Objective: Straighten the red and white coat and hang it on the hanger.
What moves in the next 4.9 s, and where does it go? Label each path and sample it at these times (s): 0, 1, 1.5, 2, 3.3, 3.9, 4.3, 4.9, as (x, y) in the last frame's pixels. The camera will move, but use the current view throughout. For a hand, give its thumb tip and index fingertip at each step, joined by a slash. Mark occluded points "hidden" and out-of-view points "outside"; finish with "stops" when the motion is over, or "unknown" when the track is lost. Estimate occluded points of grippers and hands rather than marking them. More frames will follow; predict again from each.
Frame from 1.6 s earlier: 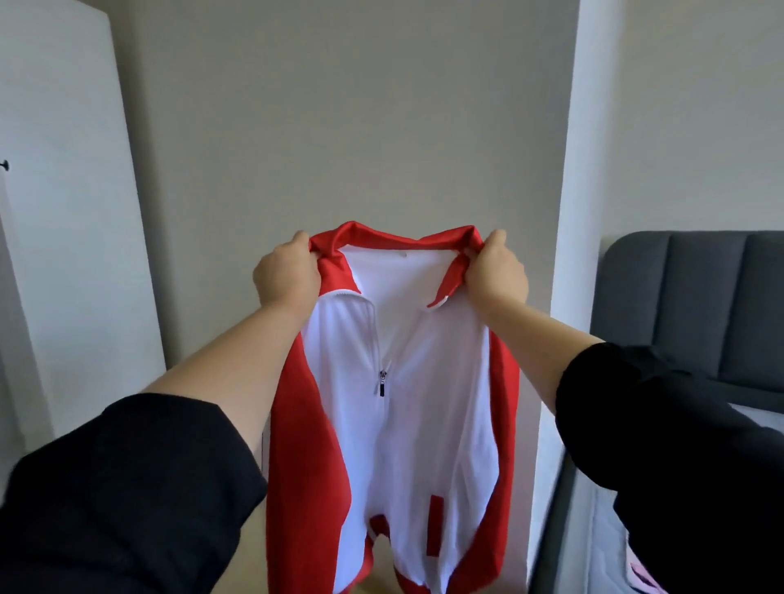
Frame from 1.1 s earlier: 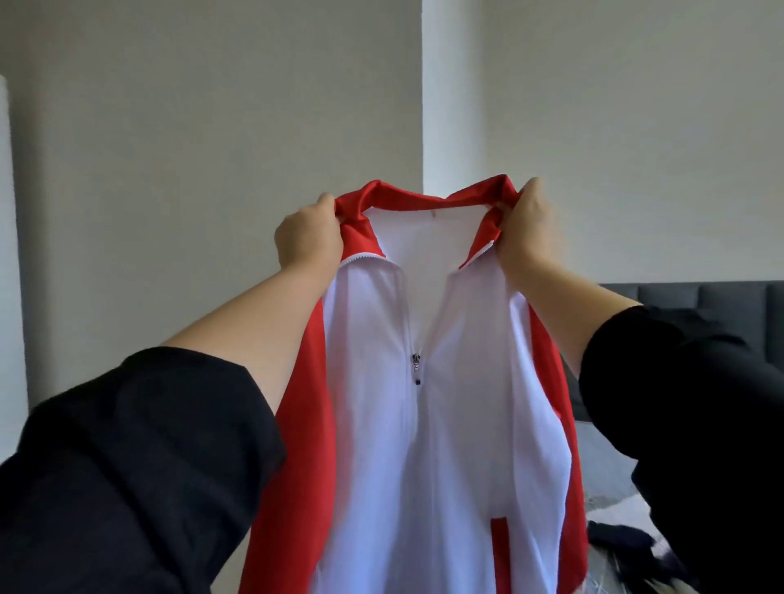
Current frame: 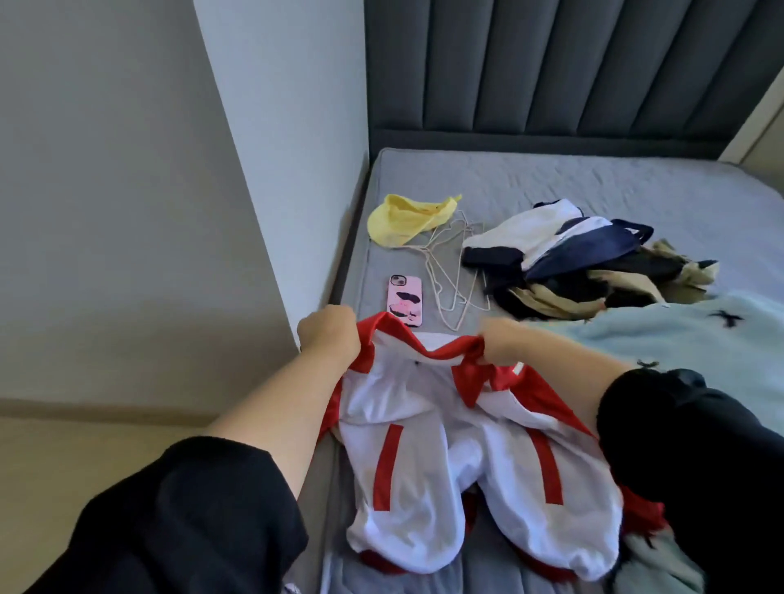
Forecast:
red and white coat: (466, 441) (439, 435) (438, 423) (439, 417) (439, 417) (439, 417) (432, 421) (437, 430)
pale pink wire hanger: (453, 284) (453, 284) (453, 263) (491, 244) (420, 325) (396, 375) (425, 357) (412, 372)
left hand: (337, 335)/(343, 332) (386, 378)/(377, 343) (384, 375)/(377, 341) (366, 400)/(370, 364) (302, 357)/(339, 367) (270, 399)/(280, 375) (286, 375)/(297, 360) (309, 376)/(316, 363)
right hand: (476, 359)/(486, 356) (455, 319)/(460, 313) (472, 290)/(465, 301) (508, 272)/(504, 300) (536, 391)/(521, 376) (500, 367)/(505, 387) (443, 319)/(449, 332) (424, 350)/(426, 354)

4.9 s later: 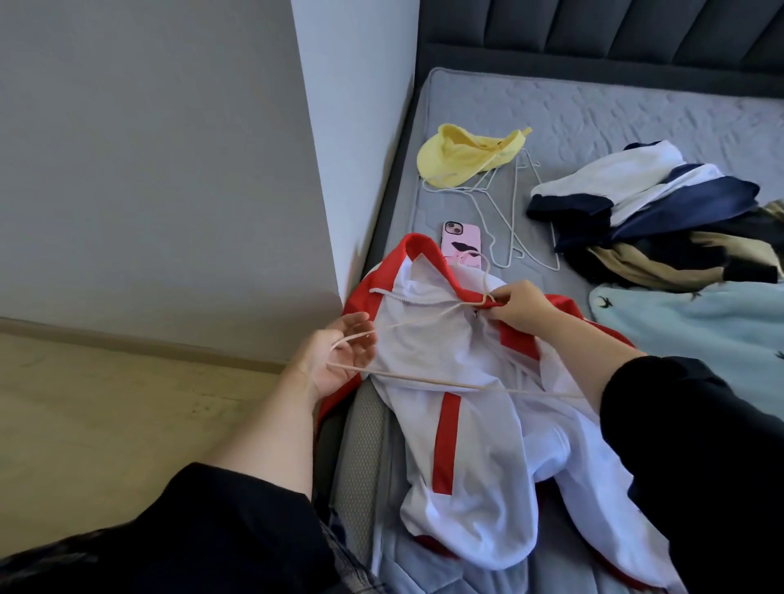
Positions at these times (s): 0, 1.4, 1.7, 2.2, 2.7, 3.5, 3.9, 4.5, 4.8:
red and white coat: (484, 398) (501, 405) (498, 402) (489, 400) (471, 395) (481, 391) (474, 393) (468, 399) (488, 393)
pale pink wire hanger: (472, 337) (521, 311) (525, 303) (507, 275) (487, 240) (390, 273) (383, 272) (377, 281) (382, 291)
left hand: (356, 332)/(367, 319) (360, 317)/(362, 321) (348, 326)/(353, 330) (361, 305)/(357, 312) (443, 310)/(428, 318) (350, 292)/(347, 317) (341, 290)/(335, 317) (336, 300)/(328, 325) (342, 308)/(331, 334)
right hand: (485, 313)/(487, 317) (518, 281)/(525, 273) (537, 252)/(534, 267) (512, 244)/(514, 260) (476, 250)/(472, 270) (530, 311)/(545, 282) (471, 285)/(464, 268) (485, 308)/(489, 316) (532, 279)/(531, 282)

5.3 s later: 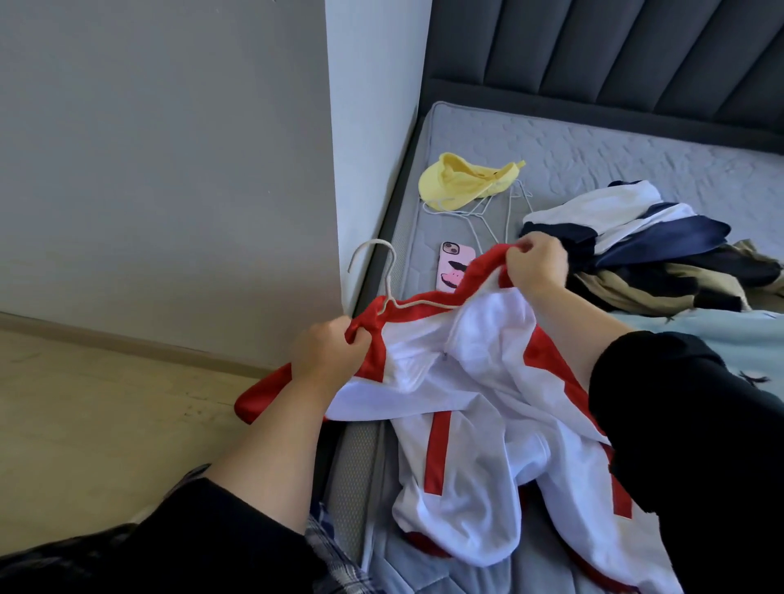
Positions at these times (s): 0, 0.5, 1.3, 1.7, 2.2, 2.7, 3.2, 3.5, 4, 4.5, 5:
red and white coat: (484, 404) (454, 384) outside outside outside outside outside outside outside outside outside
pale pink wire hanger: (394, 312) (355, 253) hidden hidden hidden hidden hidden hidden hidden outside outside
left hand: (357, 324)/(345, 347) (328, 282)/(321, 312) unknown
right hand: (520, 253)/(512, 252) (384, 223)/(369, 226) unknown

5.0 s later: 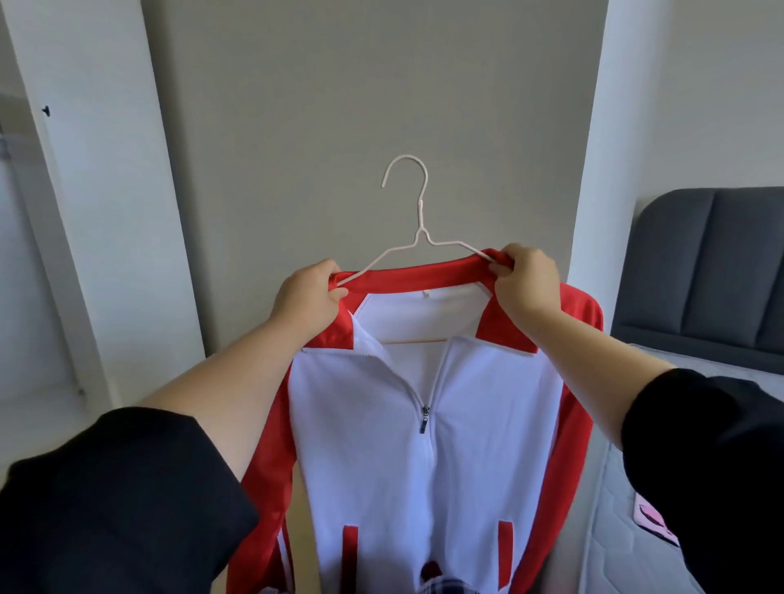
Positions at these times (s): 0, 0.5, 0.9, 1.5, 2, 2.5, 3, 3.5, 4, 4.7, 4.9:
red and white coat: (419, 435) (495, 355) (710, 287) (772, 566) outside outside outside outside outside outside outside
pale pink wire hanger: (423, 251) (537, 85) outside outside (727, 461) (689, 577) (669, 514) (651, 462) stops
left hand: (339, 286)/(330, 285) (405, 130)/(389, 139) outside (624, 333)/(607, 338) (627, 454)/(613, 463) (616, 559)/(614, 536) (616, 518)/(614, 511) (621, 546)/(630, 541) outside outside outside
right hand: (498, 262)/(496, 269) (652, 105)/(641, 121) outside outside outside (749, 576)/(742, 580) (729, 569)/(715, 554) (677, 586)/outside (683, 572)/(683, 572) (684, 483)/(680, 481) (703, 452)/(698, 454)

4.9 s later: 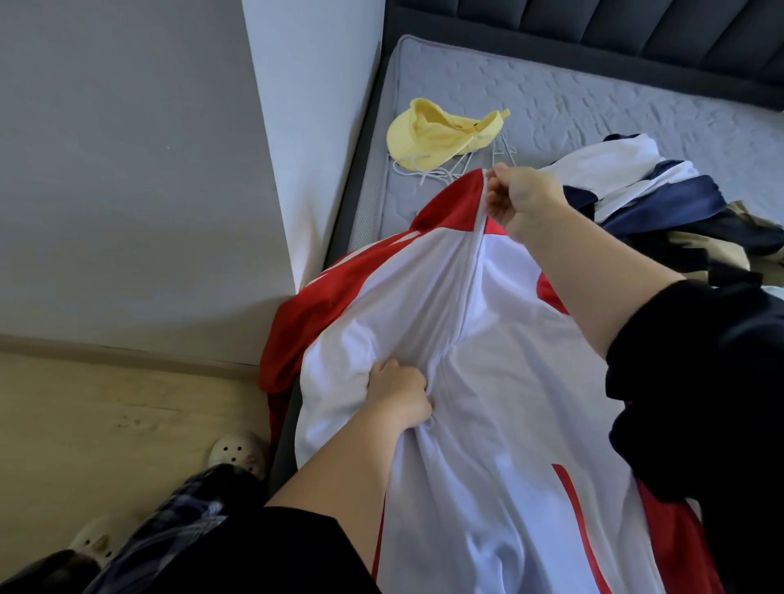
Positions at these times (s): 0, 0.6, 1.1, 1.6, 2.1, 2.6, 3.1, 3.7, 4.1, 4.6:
red and white coat: (478, 386) (468, 401) (460, 399) (477, 396) (389, 351) hidden hidden hidden hidden hidden
pale pink wire hanger: (445, 217) (445, 217) (445, 217) (489, 176) outside hidden hidden hidden hidden hidden
left hand: (431, 400)/(418, 398) (421, 336)/(413, 355) (399, 329)/(390, 292) (390, 234)/(381, 212) outside unknown
right hand: (492, 171)/(489, 176) (496, 225)/(482, 235) (504, 274)/(520, 267) (565, 206)/(572, 244) outside unknown

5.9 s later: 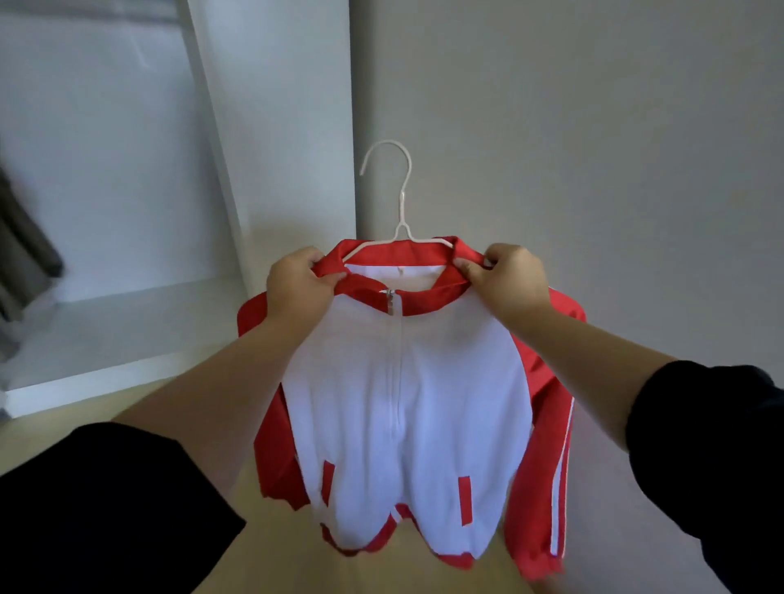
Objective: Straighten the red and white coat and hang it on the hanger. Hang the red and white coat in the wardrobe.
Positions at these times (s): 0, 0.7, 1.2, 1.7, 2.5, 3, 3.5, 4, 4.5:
red and white coat: (404, 398) (185, 23) outside outside outside outside outside outside outside
pale pink wire hanger: (402, 239) outside outside outside outside outside outside outside outside
left hand: (343, 268)/(329, 275) outside outside outside outside outside outside outside outside
right hand: (459, 259)/(496, 278) outside outside outside outside outside outside outside outside

